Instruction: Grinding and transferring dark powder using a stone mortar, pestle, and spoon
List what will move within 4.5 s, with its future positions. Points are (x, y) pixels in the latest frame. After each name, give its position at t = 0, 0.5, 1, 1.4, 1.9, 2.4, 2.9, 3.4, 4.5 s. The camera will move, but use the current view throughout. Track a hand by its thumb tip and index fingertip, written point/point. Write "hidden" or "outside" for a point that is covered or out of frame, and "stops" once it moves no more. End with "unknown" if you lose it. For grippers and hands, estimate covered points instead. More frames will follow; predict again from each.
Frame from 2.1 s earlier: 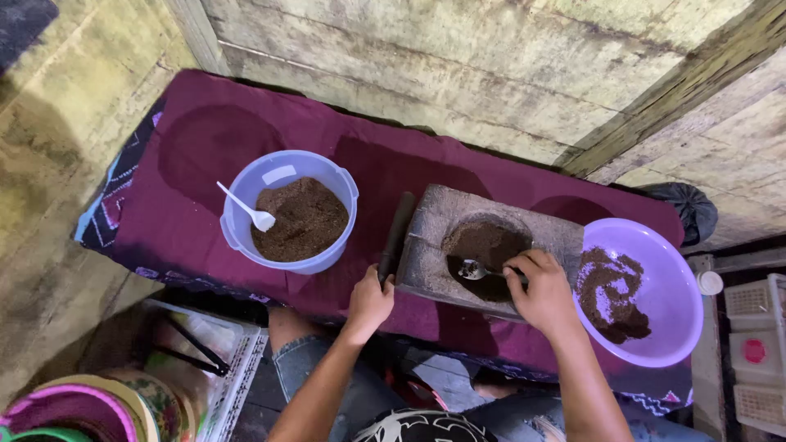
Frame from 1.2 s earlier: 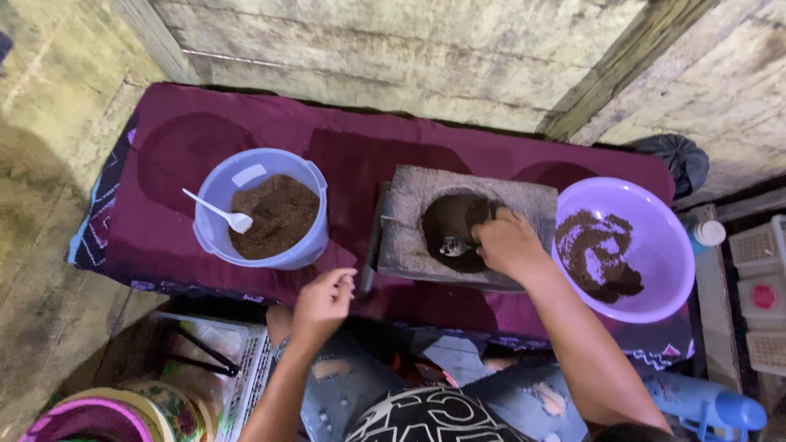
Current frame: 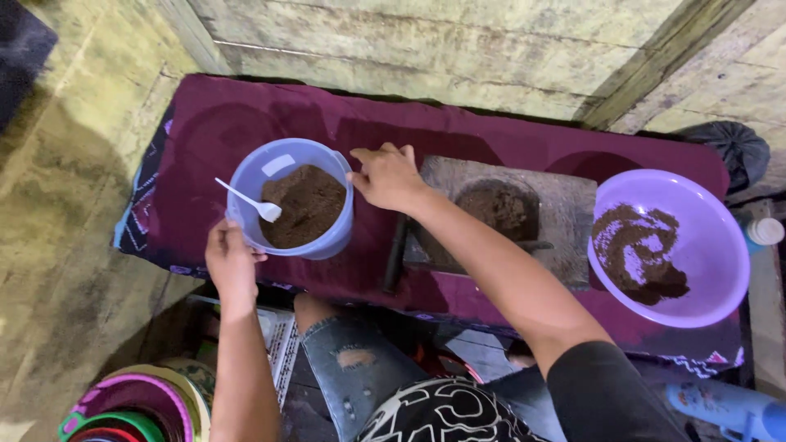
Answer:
blue plastic bucket of dark powder: (291, 199) (340, 202) stops
metal spoon: (531, 246) (531, 246) (496, 244) (496, 228) (495, 221) (518, 223) (513, 223) (507, 219) (529, 218)
white plastic spoon: (250, 201) (250, 201) (250, 201) (302, 203) stops
left hand: (230, 226)/(236, 221) (295, 236)/(285, 229) (307, 214)/(289, 192) (296, 186)/(291, 174) (305, 187)/(304, 169) stops
right hand: (355, 177)/(352, 155) (389, 175)/(381, 157) (516, 246)/(526, 231) (517, 223)/(523, 221) (499, 227)/(495, 220) (523, 235)/(518, 230) (523, 234)/(520, 230) (516, 214)/(523, 222) (539, 222)/(542, 224)

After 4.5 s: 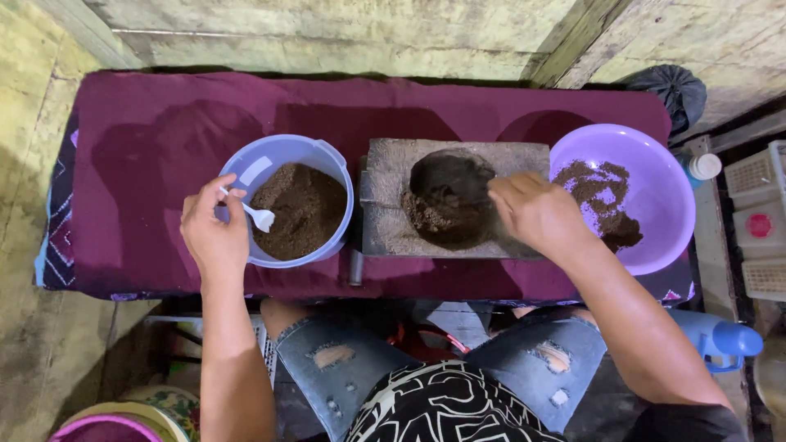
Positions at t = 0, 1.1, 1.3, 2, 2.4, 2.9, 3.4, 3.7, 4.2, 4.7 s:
metal spoon: (484, 193) (434, 202) (443, 199) (448, 217) (482, 180) (457, 195) (456, 192) (458, 188) (479, 195) (475, 185)
right hand: (494, 196)/(497, 197) (444, 210)/(429, 206) (445, 201)/(431, 200) (450, 216)/(441, 225) (492, 179)/(487, 177) (464, 197)/(460, 197) (461, 198)/(462, 199) (466, 195)/(462, 194) (485, 199)/(483, 200) (476, 187)/(480, 193)

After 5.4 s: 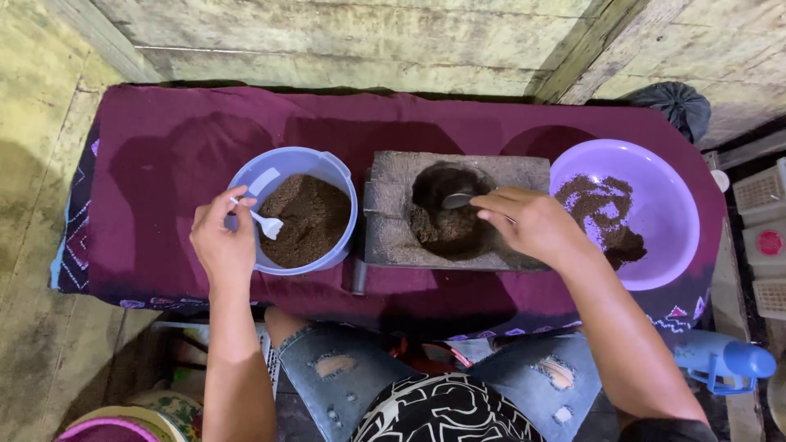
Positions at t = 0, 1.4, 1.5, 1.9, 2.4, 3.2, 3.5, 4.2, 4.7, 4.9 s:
metal spoon: (472, 200) (310, 202) (298, 179) (300, 194) (302, 211) hidden hidden (314, 219) (302, 200) (275, 181)
left hand: (242, 203)/(246, 190) (234, 205)/(238, 205) (233, 205)/(237, 205) (233, 205)/(235, 208) (234, 205)/(236, 205) (239, 206)/(240, 205) (234, 205)/(238, 201) (240, 217)/(236, 213) (231, 209)/(231, 193) (221, 198)/(236, 175)
right hand: (482, 212)/(474, 207) (317, 204)/(315, 205) (301, 185)/(311, 183) (324, 198)/(339, 201) (290, 207)/(302, 212) (306, 216)/(321, 219) (287, 190)/(299, 199) (315, 216)/(328, 225) (300, 179)/(306, 187) (282, 155)/(278, 163)

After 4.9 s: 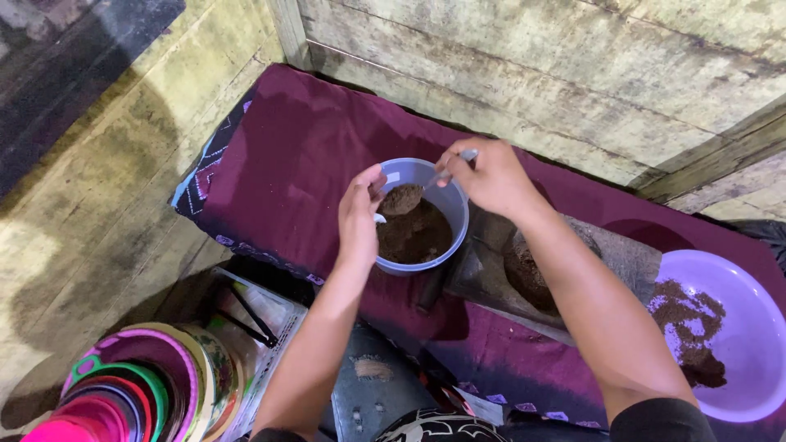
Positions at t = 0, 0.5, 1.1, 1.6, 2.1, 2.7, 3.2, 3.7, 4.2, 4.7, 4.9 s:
metal spoon: (426, 185) (470, 188) (599, 261) (599, 255) (580, 276) (579, 246) (441, 195) (426, 218) (432, 220) (430, 217) (434, 202)
left hand: (362, 183)/(378, 169) (389, 195)/(432, 175) (552, 239)/(562, 230) (542, 246)/(553, 248) (542, 245)/(551, 247) (487, 223)/(506, 213) (365, 196)/(378, 187) (376, 203)/(388, 199) (377, 202)/(389, 200) (377, 201)/(387, 193) (370, 192)/(379, 173)
right hand: (443, 167)/(435, 171) (489, 166)/(479, 176) (609, 289)/(605, 274) (602, 275)/(599, 264) (582, 300)/(578, 289) (627, 246)/(608, 246) (448, 200)/(443, 195) (430, 213)/(429, 212) (431, 214)/(436, 222) (441, 198)/(447, 213) (448, 179)/(453, 198)

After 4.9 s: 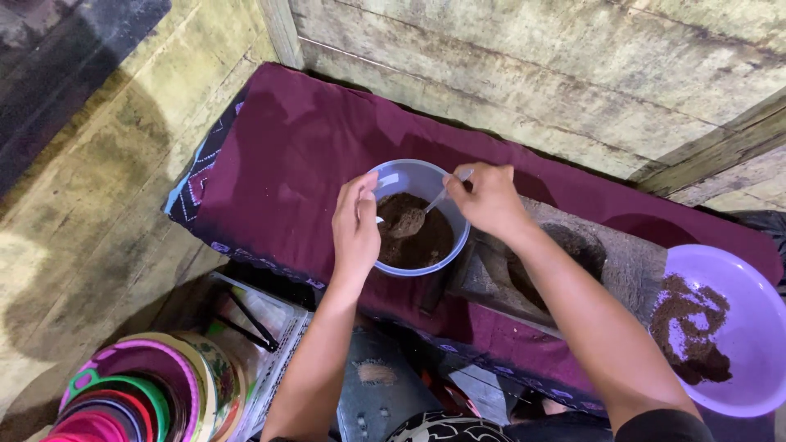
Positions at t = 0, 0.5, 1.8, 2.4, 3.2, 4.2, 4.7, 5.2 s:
metal spoon: (432, 205) (439, 182) (606, 265) (603, 269) hidden (591, 267) (601, 316) (588, 269)
left hand: (366, 197)/(375, 177) (364, 200)/(404, 181) (537, 241)/(556, 246) (541, 242)/(558, 251) (543, 248)/(558, 255) (523, 234)/(539, 243) (524, 238)/(541, 247) (529, 239)/(545, 247)
right hand: (446, 181)/(451, 200) (459, 154)/(459, 174) (609, 277)/(610, 277) (606, 286)/(604, 283) (584, 286)/(587, 298) (577, 270)/(570, 262) (619, 312)/(602, 321) (592, 267)/(586, 259)

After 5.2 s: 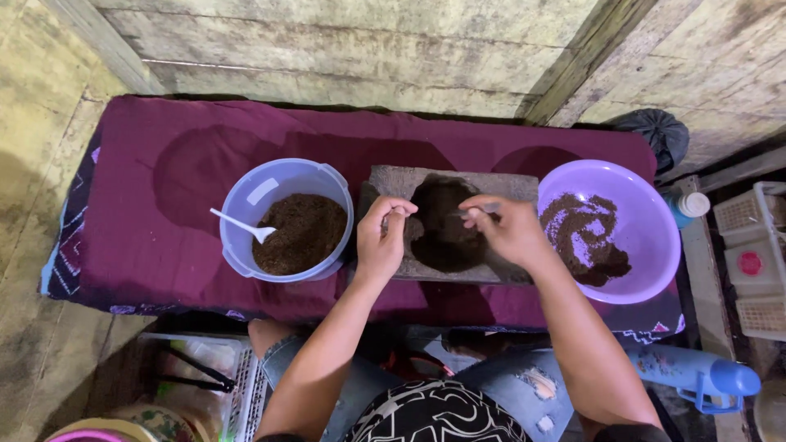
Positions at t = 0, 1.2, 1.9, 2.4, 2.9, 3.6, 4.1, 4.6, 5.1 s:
metal spoon: (469, 216) (458, 226) (472, 206) (477, 225) (476, 226) (269, 220) (314, 236) (304, 207) (278, 183)
left hand: (399, 207)/(415, 210) (407, 209)/(423, 214) (406, 207)/(422, 213) (406, 209)/(422, 213) (384, 205)/(402, 197) (221, 240)/(207, 219) (223, 242)/(213, 214) (216, 225)/(214, 197) (236, 216)/(262, 184)
right hand: (472, 214)/(465, 207) (460, 231)/(452, 228) (467, 214)/(459, 210) (478, 241)/(476, 232) (511, 233)/(494, 230) (281, 225)/(275, 221) (310, 227)/(324, 240) (310, 183)/(308, 198) (283, 146)/(276, 167)

